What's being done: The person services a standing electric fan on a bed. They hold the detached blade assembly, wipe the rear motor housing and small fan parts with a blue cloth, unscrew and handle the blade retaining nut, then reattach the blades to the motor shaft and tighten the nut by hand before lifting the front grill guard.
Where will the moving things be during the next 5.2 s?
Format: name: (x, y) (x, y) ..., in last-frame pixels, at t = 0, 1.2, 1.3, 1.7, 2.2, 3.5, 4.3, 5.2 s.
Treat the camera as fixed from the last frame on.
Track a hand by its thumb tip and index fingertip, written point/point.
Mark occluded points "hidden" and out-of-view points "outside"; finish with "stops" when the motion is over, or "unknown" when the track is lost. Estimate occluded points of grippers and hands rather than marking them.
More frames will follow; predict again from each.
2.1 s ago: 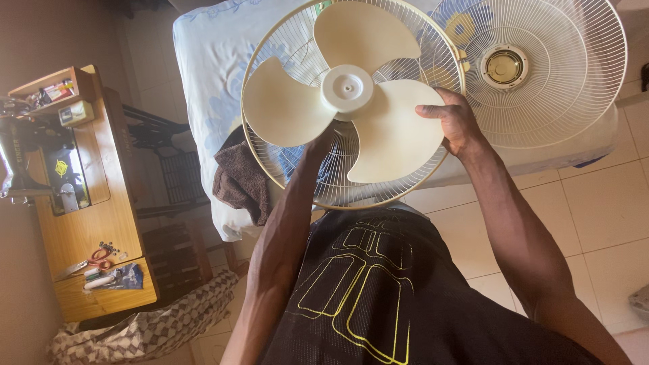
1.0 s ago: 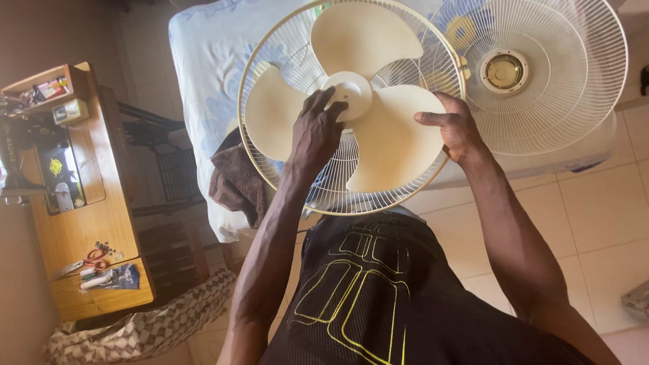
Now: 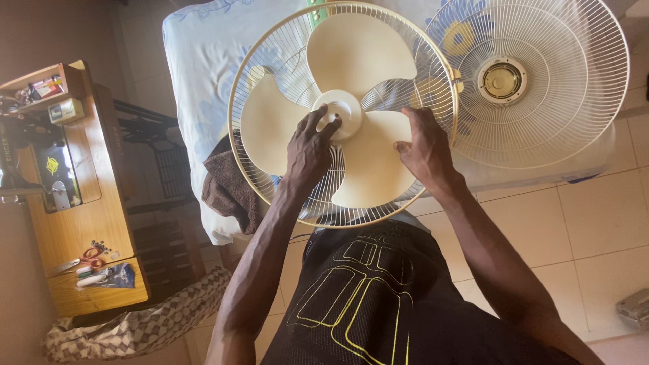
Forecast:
round cream blade retaining nut: (257, 75) (257, 75) (259, 79) (227, 69) (283, 129) (408, 136) (378, 148) (343, 113)
left hand: (328, 140)/(339, 120) (248, 98)/(244, 82) (254, 90)/(256, 67) (229, 63)/(223, 51) (274, 117)/(282, 109) (396, 137)/(399, 135) (346, 161)/(343, 134) (346, 163)/(351, 129)
right hand: (396, 143)/(405, 108) (336, 165)/(336, 160) (324, 166)/(324, 161) (329, 163)/(328, 158) (282, 130)/(282, 119) (404, 153)/(414, 123) (371, 164)/(383, 137) (349, 126)/(332, 111)

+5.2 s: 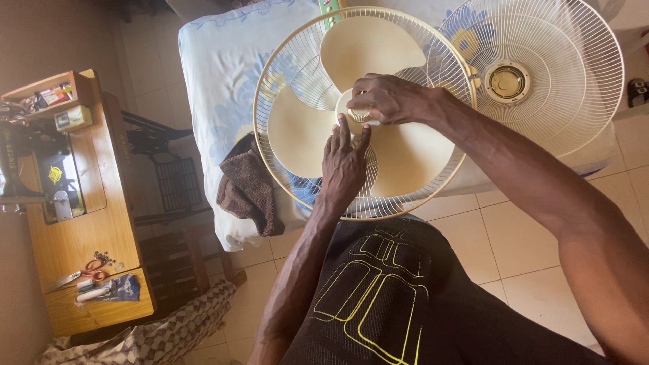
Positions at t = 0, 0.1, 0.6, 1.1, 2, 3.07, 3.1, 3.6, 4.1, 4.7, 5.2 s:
right hand: (366, 122)/(349, 108) (368, 121)/(351, 108) (354, 108)/(380, 103) (353, 108)/(354, 106) (367, 120)/(357, 106) (356, 117)/(362, 106) (355, 116)/(364, 105) (358, 124)/(370, 104) (360, 127)/(363, 112) (362, 121)/(355, 114) (360, 129)/(361, 107)

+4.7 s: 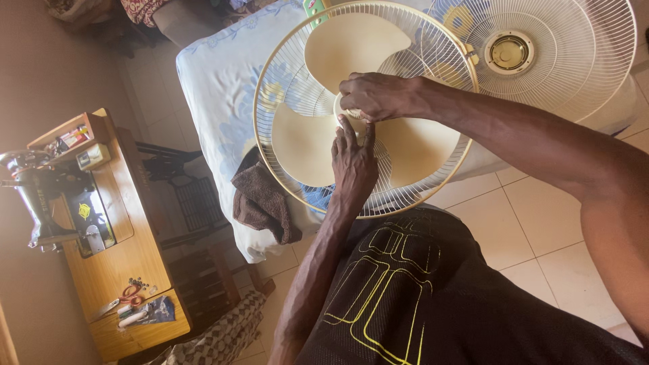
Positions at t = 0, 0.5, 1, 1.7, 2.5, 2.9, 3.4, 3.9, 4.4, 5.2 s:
cream three-blade fan propeller: (355, 108) (356, 109) (356, 110) (355, 108) (356, 110) (356, 110) (355, 110) (354, 111) (356, 114) (356, 122)
left hand: (367, 155)/(368, 117) (368, 154)/(369, 118) (373, 160)/(372, 118) (372, 158)/(371, 118) (368, 156)/(370, 118) (368, 157)/(371, 118) (368, 159)/(371, 119) (367, 158)/(370, 120) (377, 135)/(343, 117) (360, 148)/(339, 106)
right hand: (360, 115)/(351, 108) (359, 123)/(357, 100) (361, 113)/(350, 106) (344, 105)/(372, 103) (365, 119)/(337, 102) (357, 115)/(363, 96) (349, 116)/(343, 98) (364, 111)/(355, 105) (347, 111)/(358, 100) (342, 129)/(366, 108)

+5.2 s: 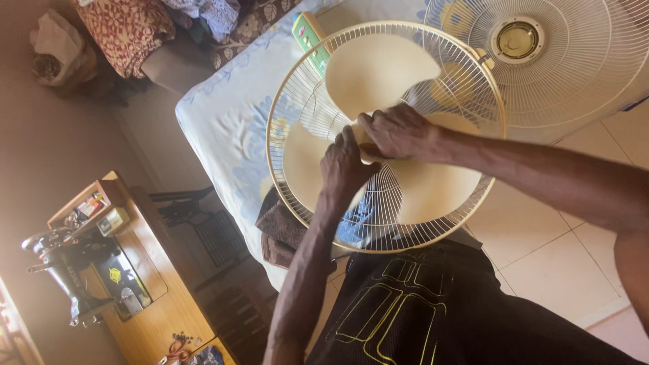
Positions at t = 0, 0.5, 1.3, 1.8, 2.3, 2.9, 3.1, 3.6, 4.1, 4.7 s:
cream three-blade fan propeller: (368, 138) (368, 138) (359, 134) (364, 125) (379, 140) (376, 131) stops
left hand: (380, 168)/(351, 130) (389, 164)/(356, 146) (379, 162)/(333, 128) (350, 230)/(320, 218) (309, 245)/(322, 217) (322, 232)/(324, 216) (319, 229)/(323, 216) (314, 230)/(321, 215) stops
right hand: (359, 154)/(380, 127) (357, 152)/(368, 128) (363, 142)/(365, 119) (423, 115)/(417, 90) (333, 320)/(345, 312) (372, 264)/(374, 261) (386, 232)/(386, 229) (393, 149)/(384, 129) (376, 139)/(369, 128) (402, 131)/(399, 111)

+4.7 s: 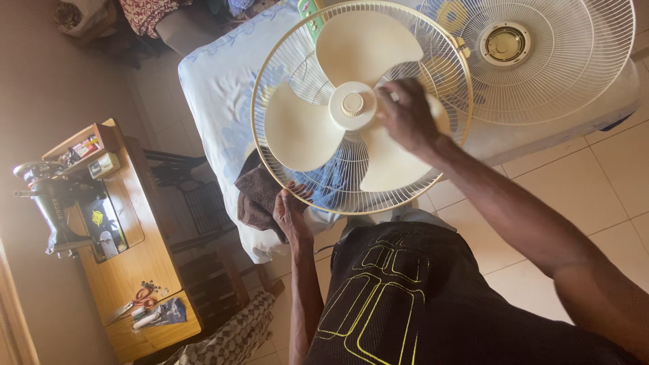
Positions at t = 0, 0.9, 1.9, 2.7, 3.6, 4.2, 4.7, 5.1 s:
left hand: (283, 192)/(293, 184) (280, 201)/(294, 189) (286, 190)/(289, 181) (344, 166)/(329, 148) (356, 135)/(332, 111) (355, 137)/(323, 111) (467, 185)/(470, 167) (549, 162)/(556, 120)
right hand: (378, 114)/(376, 93) (344, 171)/(362, 176) (353, 123)/(349, 102) (339, 112)/(353, 96) (343, 117)/(355, 102) (361, 127)/(362, 89) (508, 163)/(514, 151) (549, 148)/(560, 133)

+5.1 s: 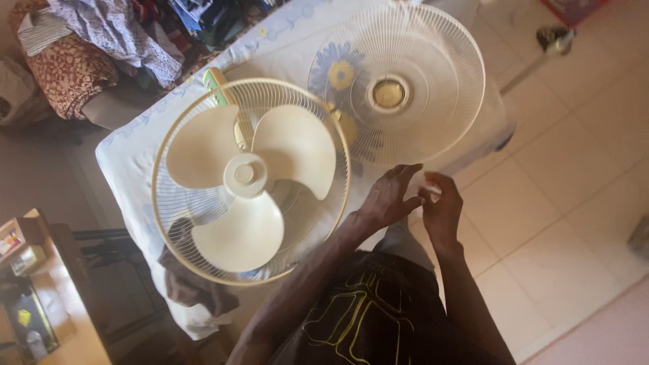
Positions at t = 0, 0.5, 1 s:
white front fan grill with gold centre: (388, 94) (385, 94) (426, 37)
left hand: (420, 202)/(417, 166) (404, 164)/(406, 161) (435, 53)/(429, 38)
right hand: (422, 188)/(427, 174) (438, 178)/(438, 172) (419, 137)/(414, 143)

